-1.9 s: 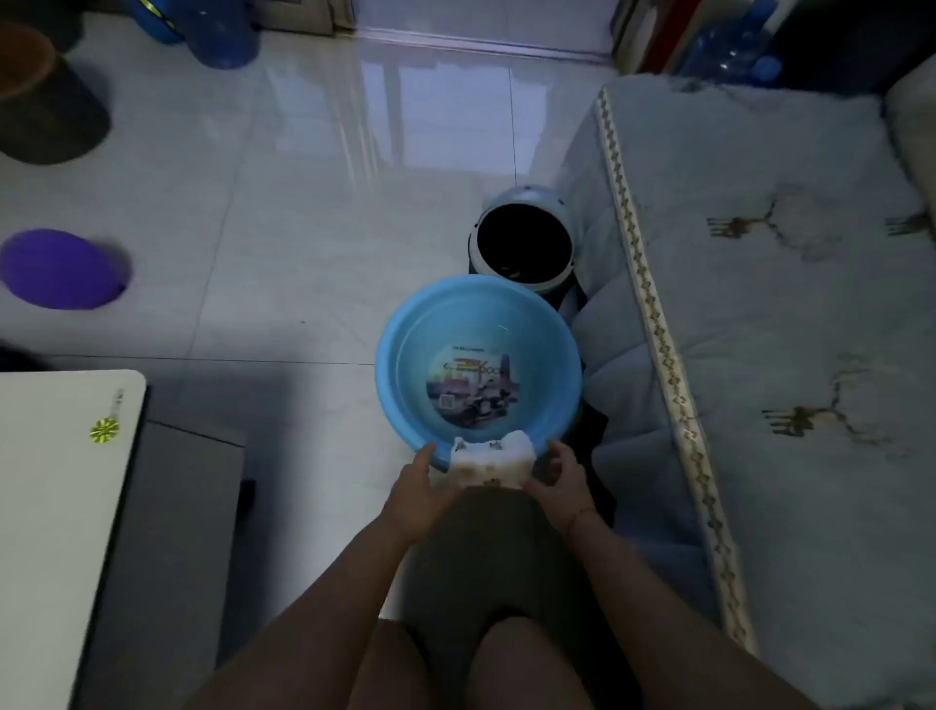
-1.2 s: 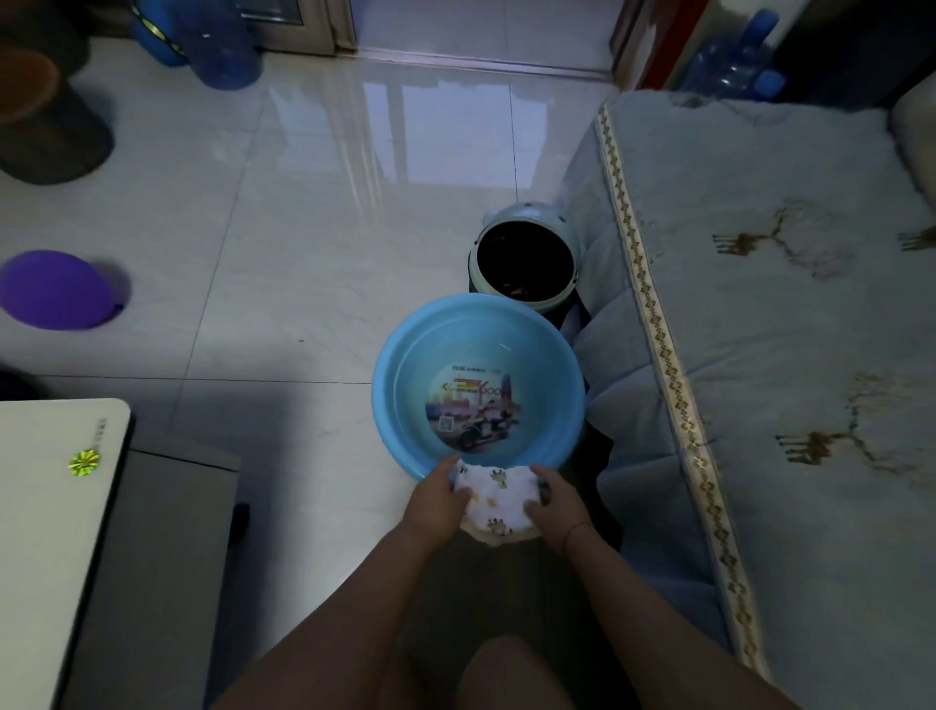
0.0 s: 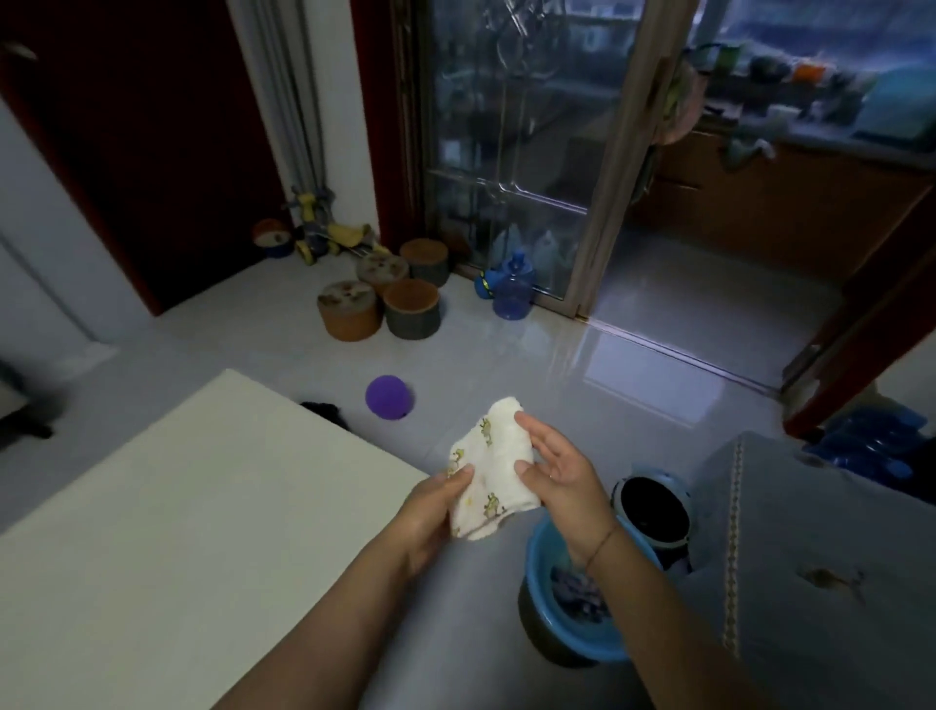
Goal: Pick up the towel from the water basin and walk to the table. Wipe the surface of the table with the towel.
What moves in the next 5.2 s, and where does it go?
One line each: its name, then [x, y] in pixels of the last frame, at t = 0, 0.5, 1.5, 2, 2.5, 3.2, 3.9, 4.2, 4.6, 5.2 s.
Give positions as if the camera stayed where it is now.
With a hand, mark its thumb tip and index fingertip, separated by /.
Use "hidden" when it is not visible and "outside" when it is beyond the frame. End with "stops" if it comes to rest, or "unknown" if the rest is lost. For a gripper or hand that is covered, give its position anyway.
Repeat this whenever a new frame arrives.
white giraffe-print towel: [491, 468] [232, 651] hidden hidden outside outside outside outside outside outside
left hand: [473, 466]/[485, 471] [173, 667]/[171, 637] unknown
right hand: [514, 469]/[513, 422] [289, 631]/[258, 569] unknown

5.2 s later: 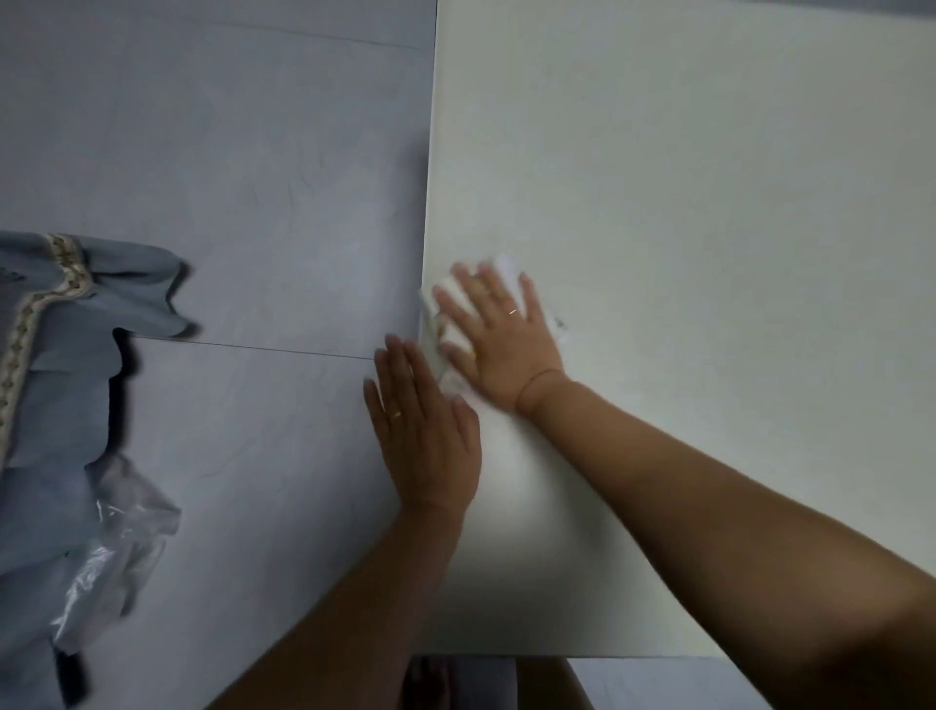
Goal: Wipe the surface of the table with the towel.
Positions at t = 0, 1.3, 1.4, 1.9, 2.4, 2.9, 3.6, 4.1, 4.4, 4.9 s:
white giraffe-print towel: [493, 319] [519, 188] [535, 173] [527, 148] [485, 109] [478, 53] [621, 49] [620, 102] [664, 128] [662, 179]
left hand: [449, 392]/[402, 347] [460, 365]/[421, 313] [461, 366]/[423, 312] [481, 297]/[439, 251] [503, 211]/[464, 169] [502, 209]/[472, 166] [499, 213]/[474, 167] [498, 214]/[472, 168] [499, 212]/[472, 167] [530, 305]/[502, 258]
right hand: [450, 337]/[445, 282] [475, 207]/[473, 154] [489, 170]/[511, 121] [474, 144]/[497, 94] [437, 117]/[450, 67] [431, 74]/[432, 22] [575, 36]/outside [569, 94]/[605, 53] [619, 125]/[648, 83] [614, 174]/[652, 134]

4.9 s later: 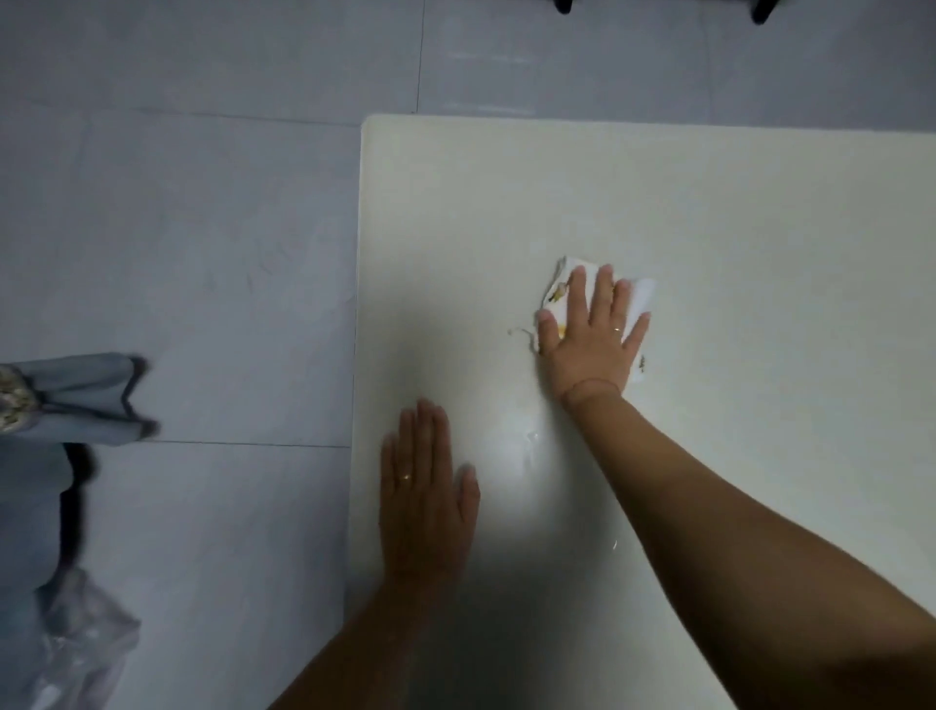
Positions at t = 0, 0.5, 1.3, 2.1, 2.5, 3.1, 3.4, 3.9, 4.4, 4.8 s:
white giraffe-print towel: [595, 316] [572, 391] [603, 470] [578, 547] [628, 577] [554, 699] outside outside outside outside
left hand: [463, 464]/[433, 413] [468, 489]/[438, 433] [470, 540]/[444, 481] [473, 587]/[452, 522] [465, 595]/[455, 524] [475, 696]/[454, 625] outside/[449, 663] outside/[448, 662] [591, 706]/[565, 637] [610, 691]/[577, 623]
right hand: [546, 313]/[583, 270] [516, 392]/[552, 343] [552, 483]/[563, 420] [521, 548]/[546, 490] [574, 568]/[606, 509] outside/[509, 649] [584, 701]/[616, 635] outside/[661, 705] outside/[686, 709] outside/[791, 691]

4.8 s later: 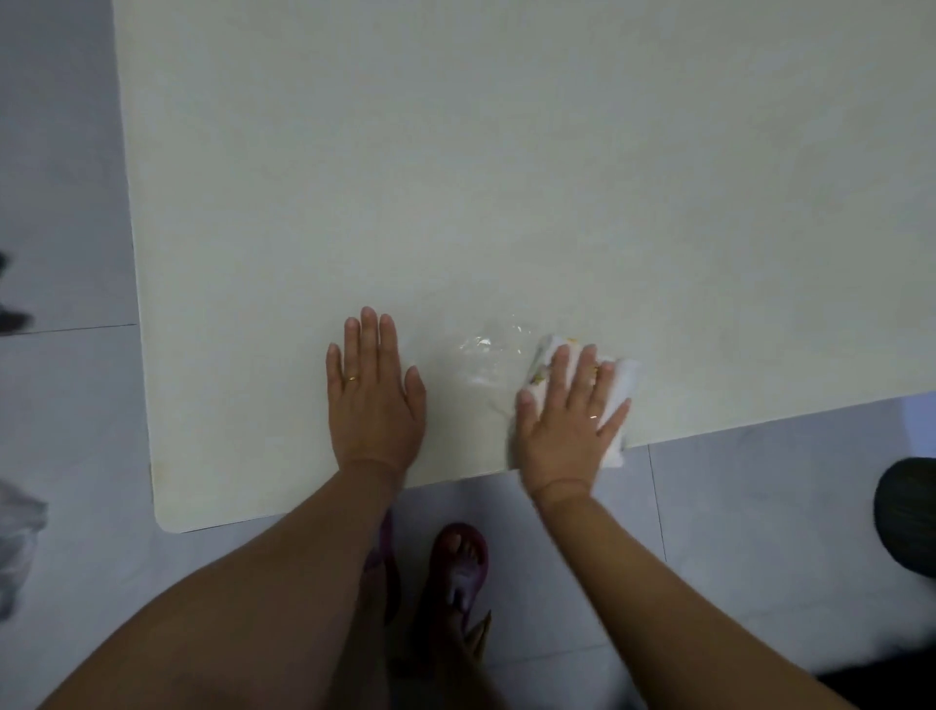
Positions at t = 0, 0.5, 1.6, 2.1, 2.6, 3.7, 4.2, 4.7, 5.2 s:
white giraffe-print towel: [579, 403] [504, 356] [467, 254] [512, 179] [500, 131] [441, 85] [418, 33] [394, 5] outside
left hand: [406, 367]/[376, 322] [401, 370]/[377, 323] [397, 373]/[376, 326] [387, 226]/[360, 184] [388, 229]/[361, 185] [375, 179]/[347, 147] [398, 108]/[358, 70] [397, 111]/[355, 70] [430, 72]/[385, 37]
right hand: [530, 390]/[567, 346] [457, 356]/[480, 305] [432, 274]/[426, 224] [476, 196]/[475, 148] [458, 145]/[462, 97] [392, 88]/[408, 38] [379, 42]/outside [353, 29]/outside outside

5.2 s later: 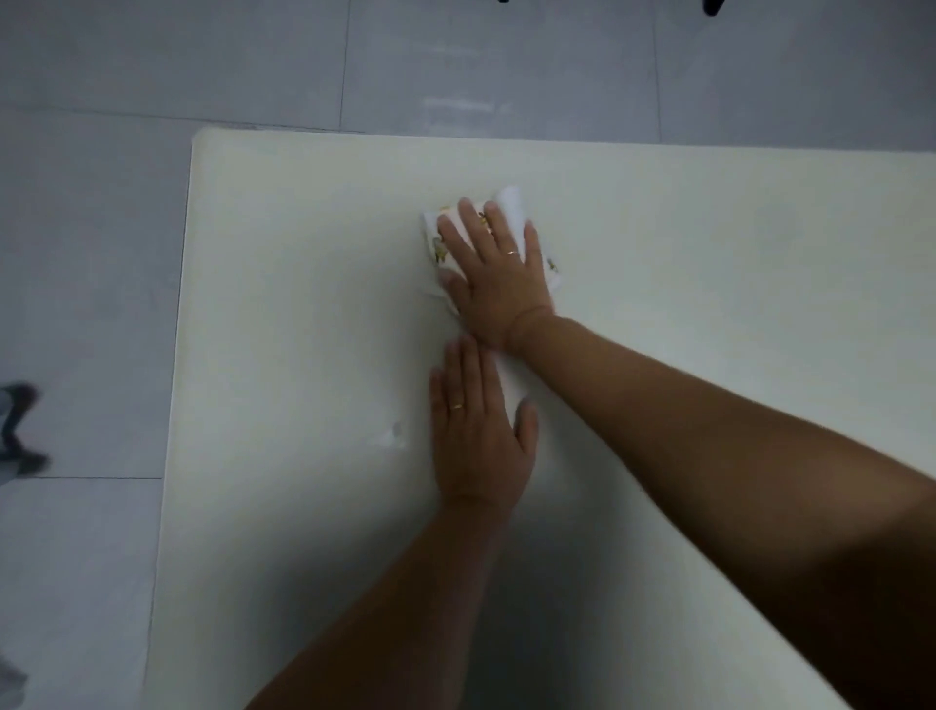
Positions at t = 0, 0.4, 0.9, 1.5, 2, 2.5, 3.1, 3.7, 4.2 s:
white giraffe-print towel: [490, 252] [500, 200] [655, 189] [635, 269] [646, 354] [655, 403] [641, 463] [718, 534] [746, 595]
left hand: [523, 399]/[476, 349] [523, 398]/[475, 344] [519, 400]/[473, 346] [520, 398]/[473, 343] [591, 507]/[546, 455] [587, 509]/[544, 452] [580, 510]/[544, 453] [608, 666]/[564, 599] [603, 675]/[569, 606]
right hand: [446, 274]/[445, 221] [454, 205]/[476, 156] [609, 176]/[638, 140] [588, 271]/[611, 221] [598, 361]/[617, 306] [605, 417]/[622, 359] [604, 495]/[597, 436] [682, 552]/[673, 490] [707, 611]/[703, 541]

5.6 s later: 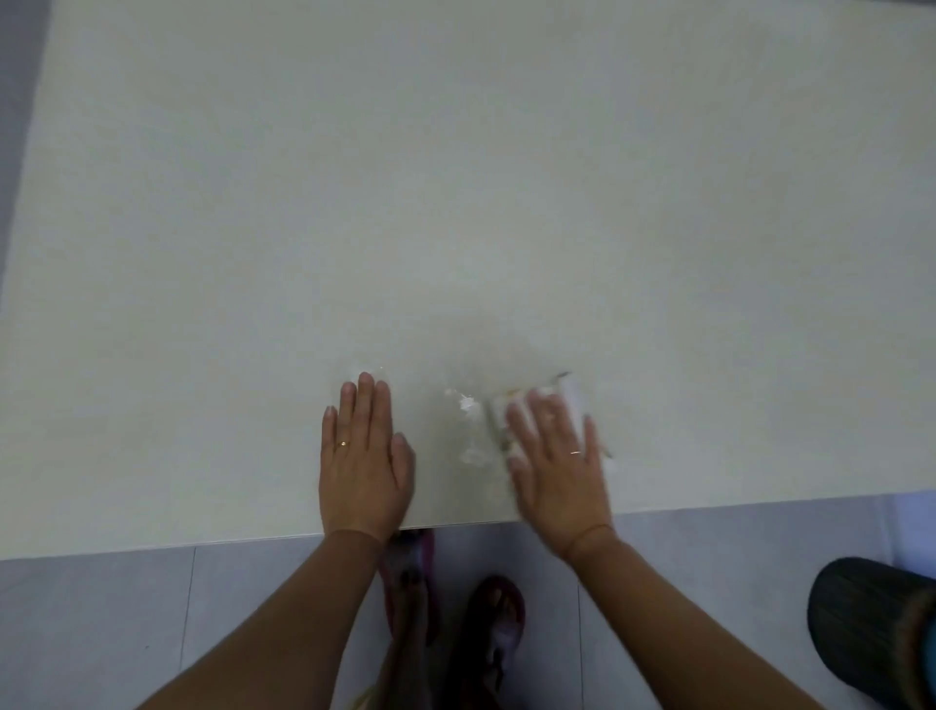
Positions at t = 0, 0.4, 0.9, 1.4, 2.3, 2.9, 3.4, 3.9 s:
white giraffe-print towel: [548, 430] [514, 478] [617, 460] [667, 443] [608, 416] [653, 353] [652, 310] [654, 264]
left hand: [393, 433]/[376, 386] [402, 433]/[374, 384] [492, 407]/[461, 358] [491, 409]/[462, 357] [487, 414]/[460, 363] [496, 393]/[466, 348] [530, 311]/[503, 272] [529, 315]/[503, 273]
right hand: [516, 457]/[516, 405] [483, 517]/[479, 461] [574, 466]/[587, 416] [629, 434]/[642, 391] [574, 434]/[569, 386] [615, 352]/[629, 309] [613, 301]/[634, 262] [618, 254]/[640, 217]

